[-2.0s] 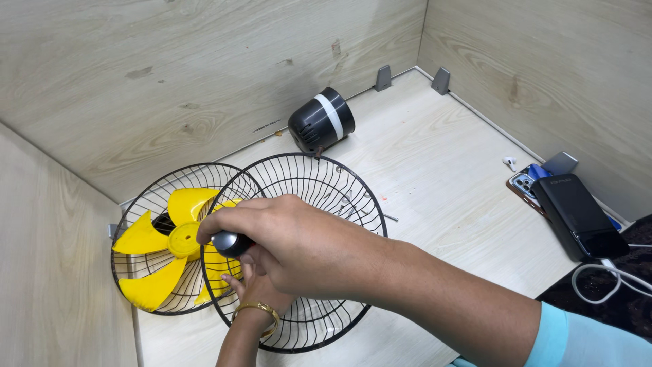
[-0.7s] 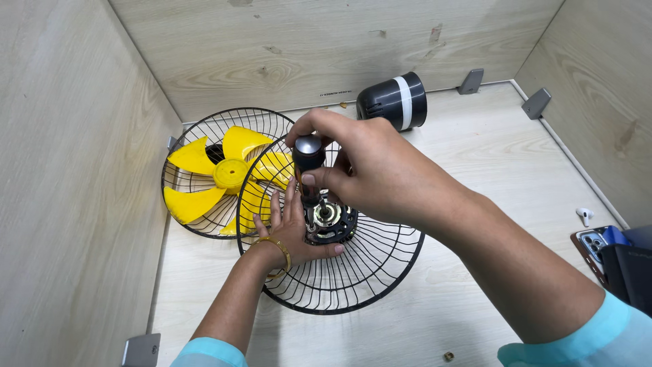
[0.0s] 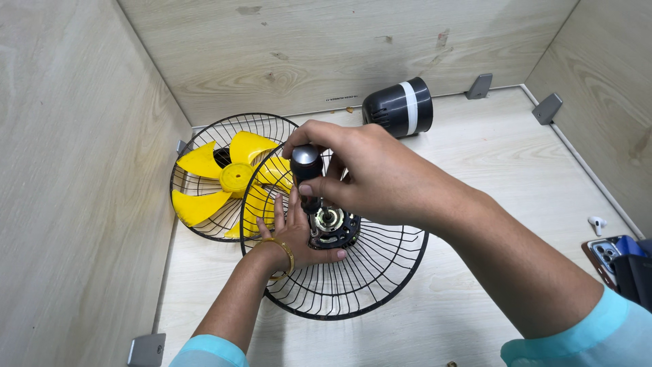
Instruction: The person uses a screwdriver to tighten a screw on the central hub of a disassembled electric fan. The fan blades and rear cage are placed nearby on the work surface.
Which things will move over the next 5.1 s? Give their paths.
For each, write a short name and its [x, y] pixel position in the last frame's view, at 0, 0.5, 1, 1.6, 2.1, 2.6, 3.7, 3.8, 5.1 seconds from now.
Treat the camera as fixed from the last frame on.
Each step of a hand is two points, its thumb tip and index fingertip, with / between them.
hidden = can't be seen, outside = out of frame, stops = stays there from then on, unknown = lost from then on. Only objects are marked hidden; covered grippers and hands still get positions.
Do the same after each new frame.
black and red screwdriver with silver cap: [308, 179] [325, 181] [304, 181] [319, 173] [318, 167] [317, 178] [308, 171] [306, 172] [306, 178]
left hand: [348, 262]/[303, 193] [351, 259]/[307, 191] [355, 257]/[314, 204] [357, 256]/[310, 198] [353, 257]/[307, 199] [352, 265]/[304, 194] [352, 255]/[301, 186] [352, 255]/[303, 188] [358, 253]/[308, 197]
right hand: [309, 190]/[292, 151] [331, 192]/[308, 158] [305, 183]/[280, 142] [320, 171]/[302, 132] [325, 172]/[299, 135] [319, 187]/[293, 144] [315, 177]/[289, 139] [318, 175]/[286, 137] [308, 189]/[297, 144]

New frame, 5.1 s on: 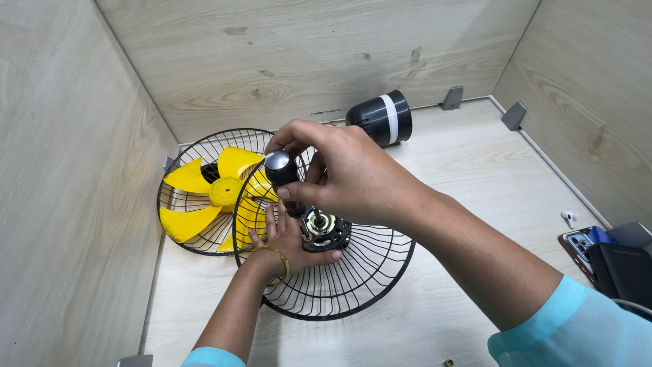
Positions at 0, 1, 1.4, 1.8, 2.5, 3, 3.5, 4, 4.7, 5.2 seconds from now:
left hand: [343, 259]/[293, 207] [340, 260]/[300, 210] [342, 261]/[302, 210] [341, 262]/[293, 206] [342, 261]/[295, 200] [340, 263]/[300, 216] [341, 263]/[300, 213] [340, 260]/[303, 216] [342, 262]/[298, 206] [343, 261]/[303, 204]
right hand: [288, 194]/[277, 151] [282, 187]/[260, 149] [285, 198]/[263, 159] [290, 192]/[289, 158] [290, 187]/[289, 154] [288, 199]/[270, 156] [281, 197]/[270, 157] [279, 203]/[263, 165] [275, 196]/[276, 161] [281, 200]/[270, 161]

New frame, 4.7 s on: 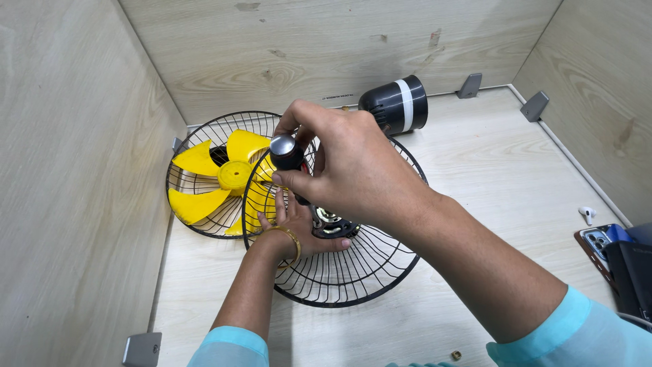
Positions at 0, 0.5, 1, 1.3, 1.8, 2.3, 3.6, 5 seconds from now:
black and red screwdriver with silver cap: [290, 165] [289, 171] [284, 179] [296, 169] [299, 160] [295, 168] [304, 167] [309, 161]
left hand: [352, 249]/[308, 191] [354, 248]/[314, 189] [352, 246]/[320, 189] [353, 244]/[302, 178] [322, 247]/[300, 176] [345, 256]/[315, 197] [343, 256]/[305, 188] [343, 257]/[304, 186]
right hand: [286, 181]/[288, 144] [293, 185]/[282, 143] [299, 187]/[267, 152] [288, 180]/[271, 130] [303, 171]/[281, 125] [290, 183]/[294, 141] [302, 178]/[298, 142] [318, 161]/[298, 125]

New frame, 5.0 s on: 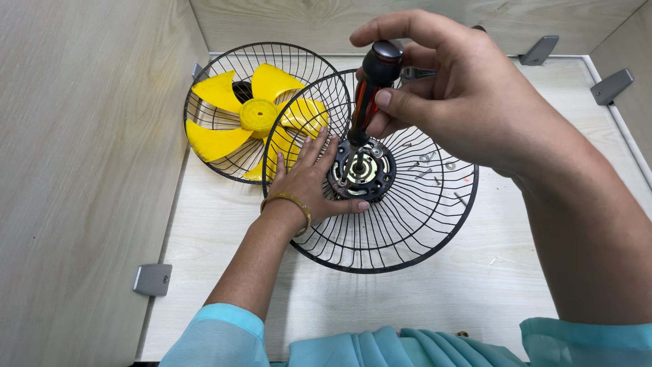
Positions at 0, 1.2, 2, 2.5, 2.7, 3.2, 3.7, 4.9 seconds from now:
black and red screwdriver with silver cap: [371, 94] [358, 105] [364, 108] [367, 101] [367, 105] [361, 108] stops
left hand: [370, 218]/[335, 139] [366, 217]/[335, 146] [367, 217]/[334, 146] [367, 220]/[333, 140] [366, 220]/[334, 139] [364, 219]/[337, 144] [366, 215]/[336, 148] [361, 220]/[332, 169]
right hand: [382, 95]/[365, 47] [363, 114]/[356, 62] [352, 118]/[362, 65] [353, 102]/[373, 51] [357, 117]/[365, 51] [358, 119]/[355, 61] [376, 105]/[354, 54] [359, 125]/[349, 68]

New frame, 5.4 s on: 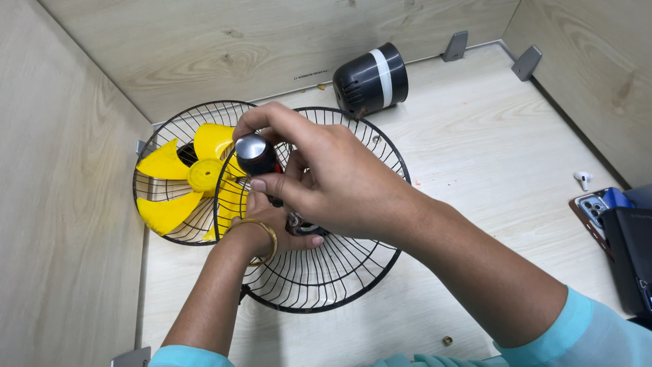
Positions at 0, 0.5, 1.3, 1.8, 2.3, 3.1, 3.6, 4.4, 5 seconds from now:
black and red screwdriver with silver cap: [263, 167] [265, 175] [266, 177] [275, 171] [278, 171] [270, 174] [270, 174] [265, 178] [270, 167]
left hand: [323, 248]/[293, 206] [328, 254]/[298, 207] [328, 253]/[295, 197] [324, 251]/[289, 210] [318, 250]/[286, 207] [322, 249]/[283, 199] [323, 249]/[283, 196] [323, 249]/[289, 211] [325, 249]/[284, 202]
right hand: [269, 189]/[255, 138] [277, 193]/[264, 145] [270, 187]/[233, 142] [271, 188]/[247, 141] [274, 190]/[253, 148] [271, 187]/[243, 147] [270, 191]/[241, 149] [266, 198]/[237, 150] [266, 180]/[253, 132]

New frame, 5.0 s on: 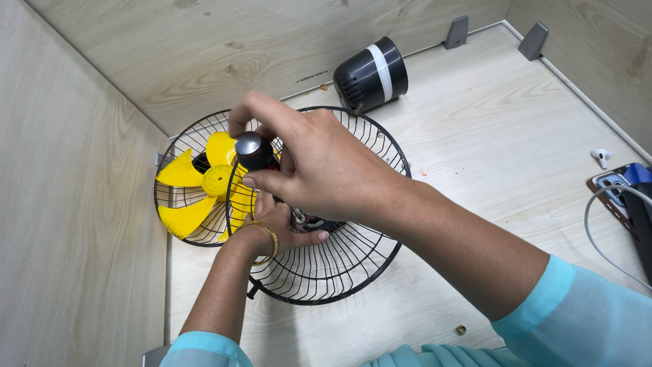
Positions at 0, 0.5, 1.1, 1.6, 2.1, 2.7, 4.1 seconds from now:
black and red screwdriver with silver cap: [259, 162] [249, 172] [245, 168] [242, 176] [255, 169] [266, 166] [268, 171]
left hand: [328, 241]/[287, 198] [331, 245]/[293, 199] [331, 243]/[294, 190] [330, 243]/[299, 196] [325, 241]/[303, 206] [323, 245]/[299, 208] [327, 241]/[290, 202]
right hand: [256, 175]/[240, 129] [257, 188]/[234, 138] [264, 189]/[235, 148] [253, 188]/[220, 156] [267, 185]/[236, 158] [271, 186]/[240, 152] [274, 187]/[259, 144]

